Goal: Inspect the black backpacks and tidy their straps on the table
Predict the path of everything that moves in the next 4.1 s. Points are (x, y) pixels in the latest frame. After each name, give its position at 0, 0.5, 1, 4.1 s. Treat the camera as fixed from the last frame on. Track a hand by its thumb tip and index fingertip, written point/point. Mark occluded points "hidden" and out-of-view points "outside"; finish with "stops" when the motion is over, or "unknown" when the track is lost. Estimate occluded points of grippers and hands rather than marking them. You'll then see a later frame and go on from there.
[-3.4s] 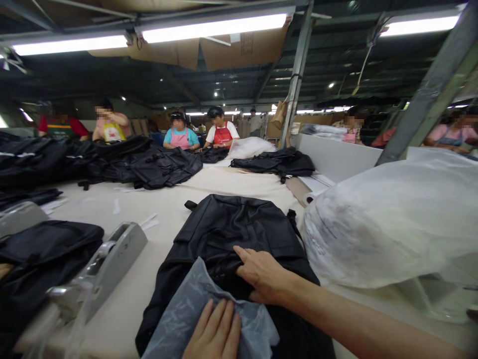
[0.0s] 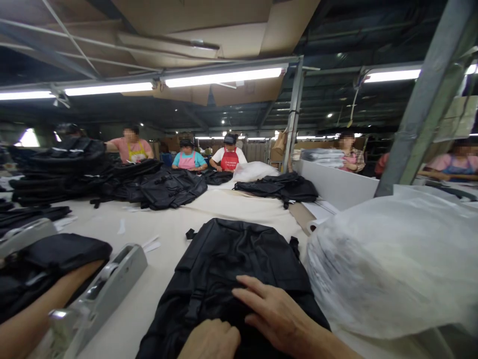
black backpack: (233, 291) (233, 286) (232, 291) (220, 257)
left hand: (227, 358)/(229, 352) (237, 348)/(228, 339) (208, 339)/(214, 333) (204, 245)/(206, 248)
right hand: (252, 322)/(233, 296) (246, 348)/outside (239, 287)/(237, 260) (237, 258)/(233, 253)

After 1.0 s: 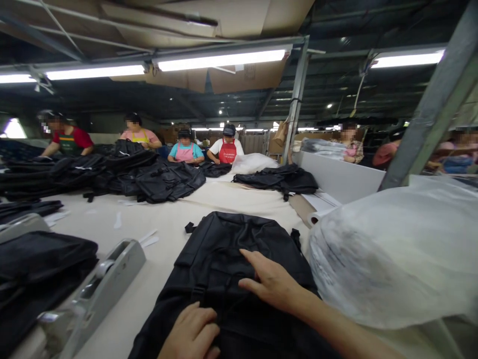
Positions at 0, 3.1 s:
black backpack: (235, 287) (221, 251)
left hand: (212, 338)/(218, 332) (204, 239)/(207, 242)
right hand: (242, 282)/(239, 254) (239, 252)/(235, 247)

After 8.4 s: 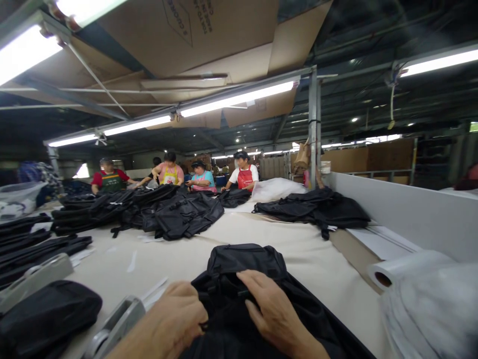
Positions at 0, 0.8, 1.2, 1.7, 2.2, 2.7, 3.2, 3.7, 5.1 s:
black backpack: (238, 317) (241, 312) (243, 312) (246, 313) (248, 310) (248, 304) (252, 311) (244, 310) (242, 295)
left hand: (195, 331)/(203, 335) (234, 297)/(232, 299) (227, 286)/(245, 281) (236, 287)/(239, 285) unknown
right hand: (248, 302)/(239, 283) (243, 299)/(243, 305) (245, 299)/(243, 300) (260, 283)/(256, 285) (270, 282)/(274, 281) (281, 278)/(280, 282) (278, 283)/(278, 287) (281, 284)/(283, 287) (264, 262)/(255, 250)

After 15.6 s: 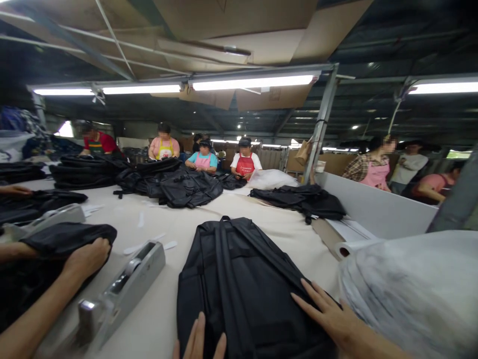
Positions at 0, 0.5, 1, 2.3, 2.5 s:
black backpack: (243, 289) (242, 282) (243, 280) (227, 281) (237, 279)
right hand: outside/(293, 296) (302, 349)/(279, 311) (216, 295)/(225, 298) (216, 213)/(207, 218) (208, 245)/(203, 244)

